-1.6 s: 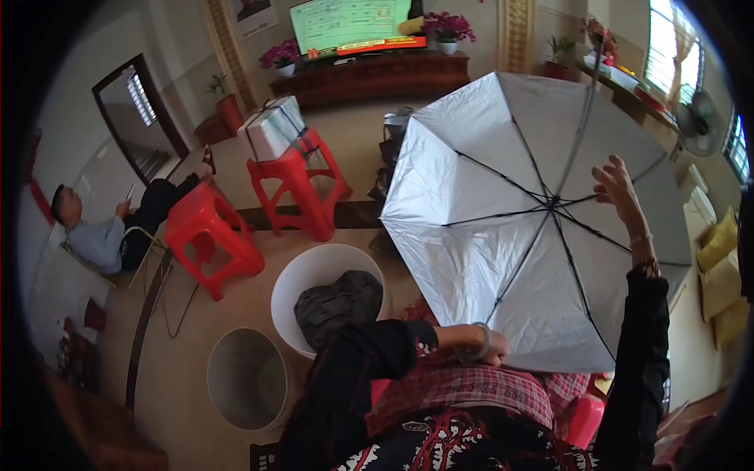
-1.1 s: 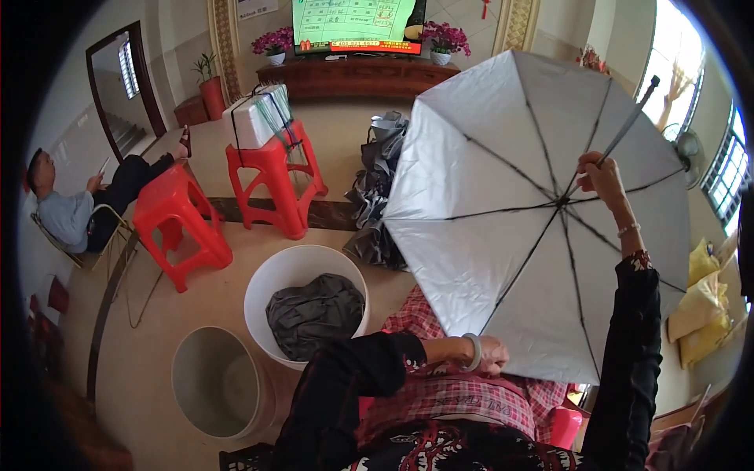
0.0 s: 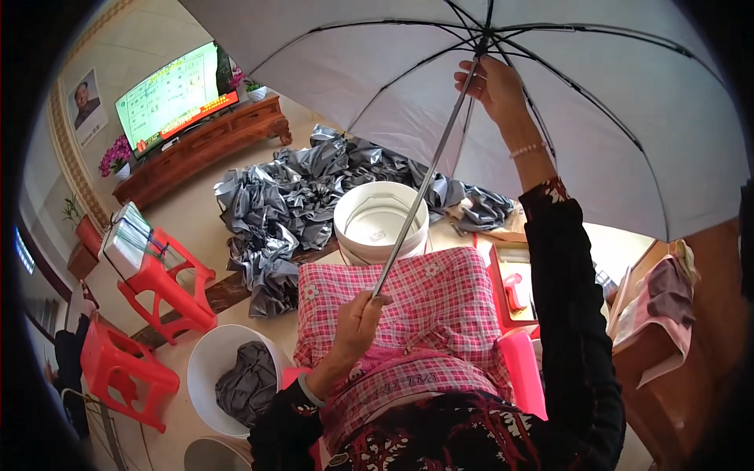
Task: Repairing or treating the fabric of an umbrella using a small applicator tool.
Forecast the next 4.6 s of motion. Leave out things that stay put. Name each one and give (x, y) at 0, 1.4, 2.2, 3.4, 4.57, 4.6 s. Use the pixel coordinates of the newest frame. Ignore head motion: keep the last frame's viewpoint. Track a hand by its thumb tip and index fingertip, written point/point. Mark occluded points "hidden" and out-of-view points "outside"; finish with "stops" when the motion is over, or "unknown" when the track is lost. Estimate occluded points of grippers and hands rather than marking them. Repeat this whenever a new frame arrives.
grey folding umbrella with silver lining: (483, 82) (433, 106) (421, 98) (288, 223) (250, 242) (250, 242)
left hand: (377, 300)/(386, 301) (386, 320)/(397, 323) (359, 244)/(360, 251) (297, 264)/(307, 262) (220, 374)/(222, 376) (220, 381)/(219, 384)
right hand: (483, 57)/(472, 60) (472, 20)/(459, 29) (383, 90)/(373, 108) (322, 252)/(323, 252) (348, 274)/(349, 274) (348, 274)/(349, 275)

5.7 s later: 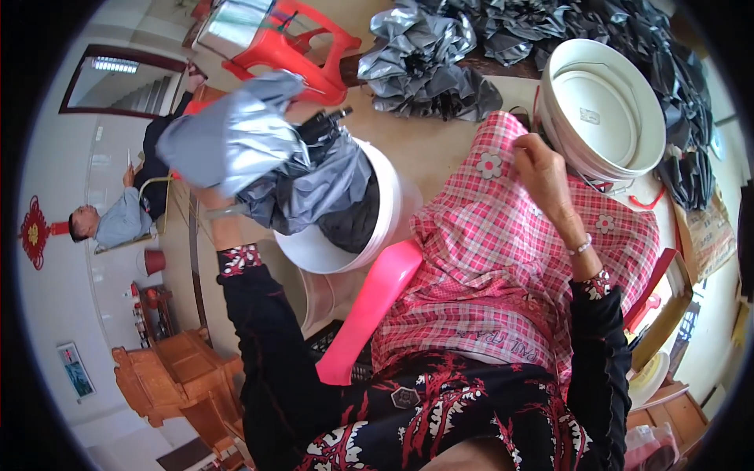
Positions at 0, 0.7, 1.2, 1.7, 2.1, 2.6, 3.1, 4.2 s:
grey folding umbrella with silver lining: (269, 159) (473, 135) (490, 157) (484, 150) (569, 1) hidden hidden hidden
left hand: (218, 152)/(201, 138) (434, 78)/(431, 56) (492, 175)/(491, 137) (479, 159)/(473, 132) (496, 19)/outside (596, 205)/(607, 209) (605, 206)/(618, 216) (655, 277)/(659, 280)
right hand: (520, 149)/(518, 146) (557, 154)/(550, 160) (568, 129)/(561, 138) (710, 136)/(711, 144) (629, 97)/(625, 98) (667, 62)/(650, 53) (677, 83)/(667, 78) unknown

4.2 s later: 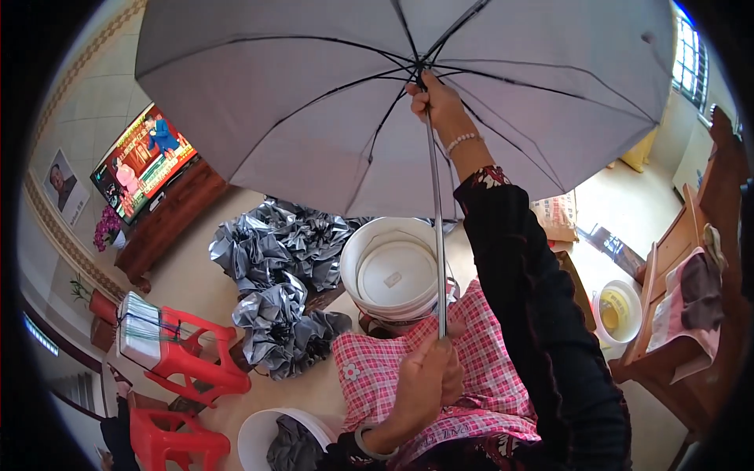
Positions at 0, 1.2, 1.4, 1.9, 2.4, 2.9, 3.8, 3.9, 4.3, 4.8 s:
grey folding umbrella with silver lining: (418, 88) (392, 243) (399, 280) (406, 319) (415, 297) (393, 283) (371, 279) (373, 274) (379, 290) (384, 302)
red tagging gun: (546, 314) (546, 314) (546, 314) (546, 314) (546, 314) (546, 314) (546, 314) (546, 314) (546, 308) (564, 279)
left hand: (446, 340)/(462, 331) (424, 369)/(419, 360) (410, 364)/(406, 358) (406, 358)/(404, 355) (446, 335)/(428, 344) (409, 329)/(402, 328) (391, 345)/(381, 347) (387, 342)/(381, 344) stops
right hand: (426, 71)/(418, 80) (385, 160)/(385, 159) (406, 216)/(401, 210) (521, 245)/(515, 237) (444, 386)/(447, 381) (451, 389)/(451, 381) (481, 313)/(472, 305) (536, 240)/(532, 243) (544, 307)/(554, 300) (564, 270)/(560, 278)

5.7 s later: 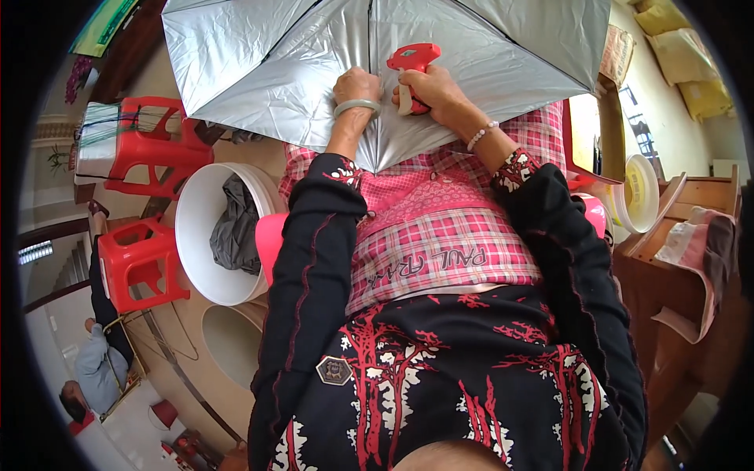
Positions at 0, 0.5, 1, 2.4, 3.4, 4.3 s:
grey folding umbrella with silver lining: (377, 47) (373, 44) (375, 45) (377, 31) (381, 37) (381, 49)
red tagging gun: (412, 68) (403, 75) (407, 83) (412, 78) (414, 80) (416, 91)
left hand: (367, 73)/(361, 80) (363, 83)/(374, 90) (369, 83)/(379, 89) (376, 88)/(383, 93) (373, 83)/(379, 90) (375, 93)/(381, 102)
right hand: (402, 76)/(400, 79) (392, 82)/(392, 88) (395, 89)/(392, 94) (404, 79)/(400, 85) (406, 78)/(399, 84) (406, 84)/(401, 90)

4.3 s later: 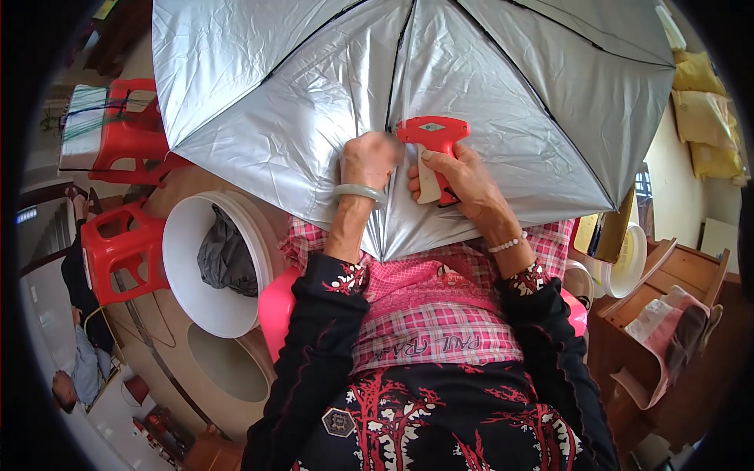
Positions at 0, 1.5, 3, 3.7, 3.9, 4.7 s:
grey folding umbrella with silver lining: (406, 88) (404, 90) (415, 43) (421, 50) (412, 63) (414, 82)
red tagging gun: (434, 144) (430, 137) (486, 140) (482, 146) (452, 130) (435, 153)
left hand: (389, 142)/(395, 154) (392, 140)/(397, 152) (301, 74)/(297, 70) (399, 117)/(396, 119) (388, 118)/(383, 118) (386, 127)/(393, 135)
right hand: (428, 151)/(420, 150) (421, 145)/(415, 151) (486, 154)/(484, 146) (469, 155)/(467, 150) (439, 138)/(433, 134) (423, 153)/(414, 150)

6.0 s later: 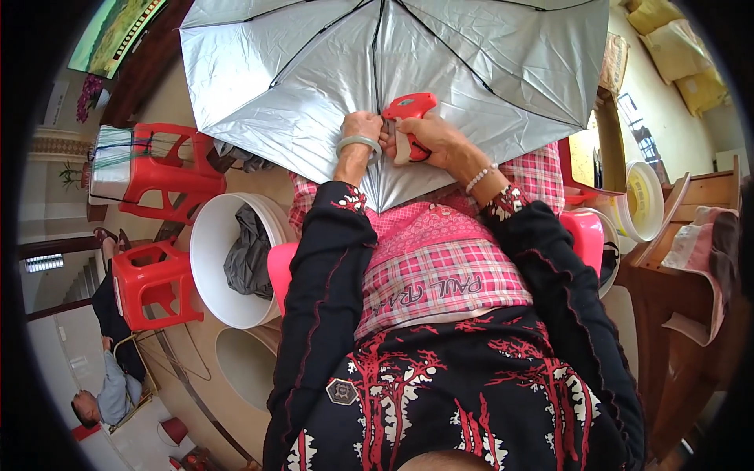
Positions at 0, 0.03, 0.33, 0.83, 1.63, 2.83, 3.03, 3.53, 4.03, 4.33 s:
grey folding umbrella with silver lining: (386, 65) (384, 64) (388, 41) (385, 52) (387, 64) (389, 55) (383, 41) (389, 43) (368, 25) (354, 13)
red tagging gun: (410, 117) (410, 115) (468, 53) (447, 88) (424, 110) (431, 100) (473, 52) (462, 76) (481, 81) (486, 77)
left hand: (378, 116)/(384, 123) (376, 116)/(383, 122) (325, 109)/(321, 110) (373, 101)/(360, 106) (385, 107)/(390, 116) (388, 106)/(394, 112) (347, 109)/(350, 112) (329, 95)/(324, 95) (372, 106)/(374, 109) (407, 94)/(403, 93)
right hand: (396, 123)/(390, 124) (394, 123)/(388, 124) (462, 75)/(461, 67) (438, 102)/(438, 101) (415, 107)/(405, 113) (420, 108)/(416, 108) (461, 68)/(459, 66) (458, 90)/(460, 87) (473, 85)/(472, 85) (473, 79)/(469, 78)

